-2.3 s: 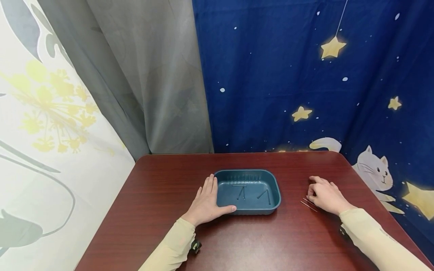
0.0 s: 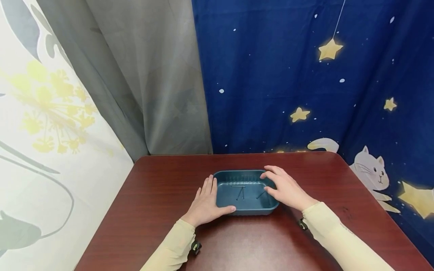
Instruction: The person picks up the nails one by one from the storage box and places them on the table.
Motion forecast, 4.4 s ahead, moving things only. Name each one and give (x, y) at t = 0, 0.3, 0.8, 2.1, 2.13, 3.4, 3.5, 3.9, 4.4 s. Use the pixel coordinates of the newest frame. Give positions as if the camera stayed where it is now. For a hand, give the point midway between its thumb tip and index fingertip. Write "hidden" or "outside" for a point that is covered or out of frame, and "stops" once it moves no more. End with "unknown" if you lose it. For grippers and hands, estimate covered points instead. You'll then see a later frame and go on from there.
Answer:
thin metal nail: (261, 194) (261, 194) hidden hidden hidden (259, 180) (262, 180) (274, 177) (290, 177)
right hand: (259, 185) (255, 191) (254, 196) (250, 194) (250, 193) (256, 182) (259, 181) (271, 178) (288, 179)

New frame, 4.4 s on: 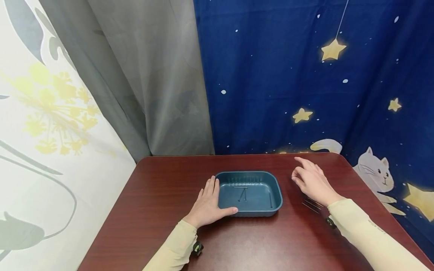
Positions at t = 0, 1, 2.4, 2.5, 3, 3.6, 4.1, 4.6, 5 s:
thin metal nail: (293, 178) (312, 191) hidden hidden hidden hidden hidden hidden hidden
right hand: (290, 180) (309, 191) (309, 196) (308, 195) (297, 184) (273, 184) (264, 195) (266, 197) (266, 198)

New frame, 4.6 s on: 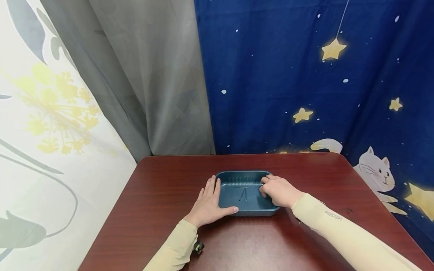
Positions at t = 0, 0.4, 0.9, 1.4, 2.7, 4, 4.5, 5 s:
thin metal nail: hidden hidden hidden hidden (259, 189) (297, 178) (310, 182) (315, 193)
right hand: (266, 196) (267, 197) (264, 203) (261, 203) (256, 191) (294, 178) (306, 182) (312, 192)

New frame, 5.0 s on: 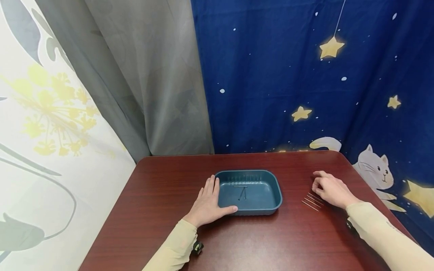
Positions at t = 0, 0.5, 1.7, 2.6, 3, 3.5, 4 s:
right hand: (311, 191) (311, 193) (278, 181) (260, 182) unknown

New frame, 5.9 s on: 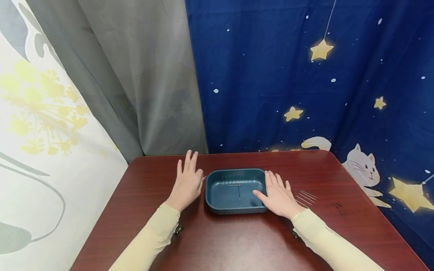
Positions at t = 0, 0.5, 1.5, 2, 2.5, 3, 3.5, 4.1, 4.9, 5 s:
thin metal nail: (203, 178) (182, 184) (171, 193) (170, 194) stops
left hand: (197, 178) (176, 185) (167, 195) (169, 188) (200, 172) (229, 177) (233, 186) (235, 187) stops

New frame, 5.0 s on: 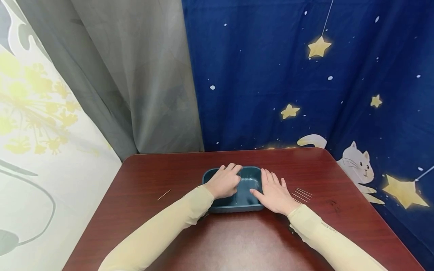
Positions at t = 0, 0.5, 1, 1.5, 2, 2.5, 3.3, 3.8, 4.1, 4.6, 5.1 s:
thin metal nail: (236, 187) (231, 185) (213, 182) (186, 187) (172, 192) (169, 197) (169, 195) (168, 197) stops
left hand: (233, 186) (226, 183) (207, 181) (179, 190) (166, 195) (163, 201) (165, 198) (172, 188) (187, 185) (221, 184) (233, 190)

